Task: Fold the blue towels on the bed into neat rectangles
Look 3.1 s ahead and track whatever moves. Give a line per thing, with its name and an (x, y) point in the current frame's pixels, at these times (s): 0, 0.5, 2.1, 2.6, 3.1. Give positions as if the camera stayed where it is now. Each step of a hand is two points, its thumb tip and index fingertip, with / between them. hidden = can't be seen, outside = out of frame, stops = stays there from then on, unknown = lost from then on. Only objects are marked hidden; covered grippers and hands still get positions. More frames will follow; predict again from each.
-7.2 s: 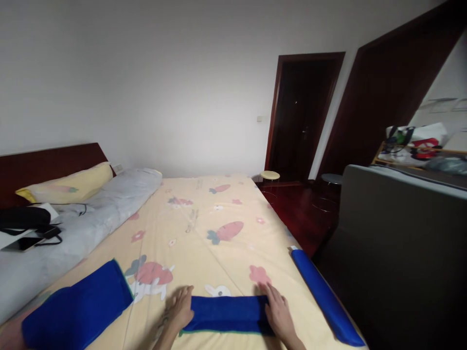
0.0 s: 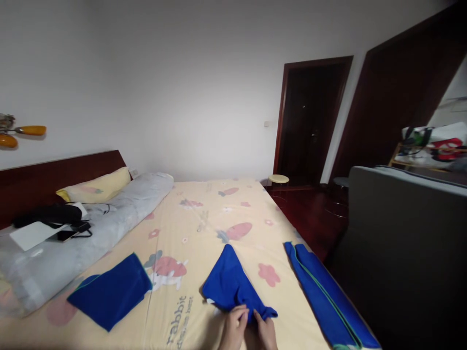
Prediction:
blue towel with white tag: (233, 287) (242, 296) (232, 274) (230, 285) (229, 296)
left hand: (240, 315)/(244, 307) (229, 300)/(224, 305) (152, 287)/(153, 289) unknown
right hand: (253, 307)/(252, 314) (259, 315)/(263, 328) (313, 290)/(316, 294) unknown

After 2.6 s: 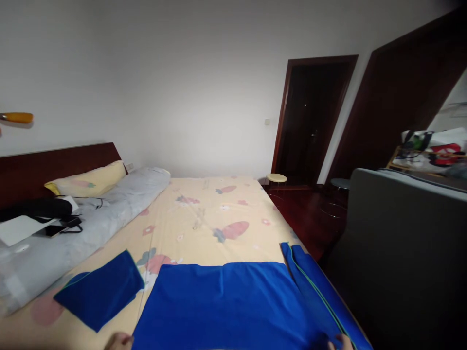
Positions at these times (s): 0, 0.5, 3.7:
blue towel with white tag: (225, 285) (223, 295) (220, 295)

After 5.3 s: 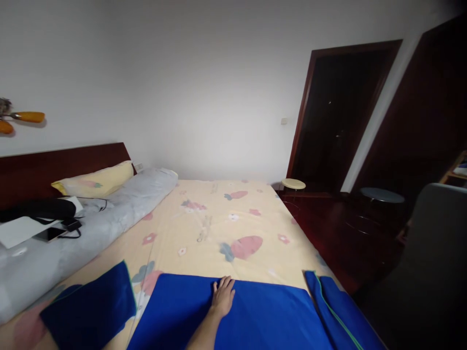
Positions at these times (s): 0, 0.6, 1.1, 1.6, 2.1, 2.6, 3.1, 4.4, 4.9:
blue towel with white tag: (230, 319) (230, 320) (237, 323) (233, 301) (231, 295) (230, 289) (230, 246) (234, 331) (234, 328)
left hand: (233, 291)/(235, 280) (231, 276)/(232, 277) (200, 254)/(200, 252) (180, 277)/(183, 263) (176, 273)/(178, 267) (179, 255)/(176, 258) unknown

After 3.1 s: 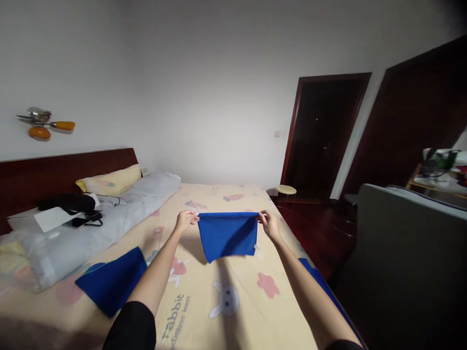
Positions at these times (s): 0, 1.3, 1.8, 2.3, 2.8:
blue towel with white tag: (228, 234) (229, 304) stops
right hand: (258, 213)/(258, 217) outside (234, 341)/(233, 318) (237, 332)/(238, 310) unknown

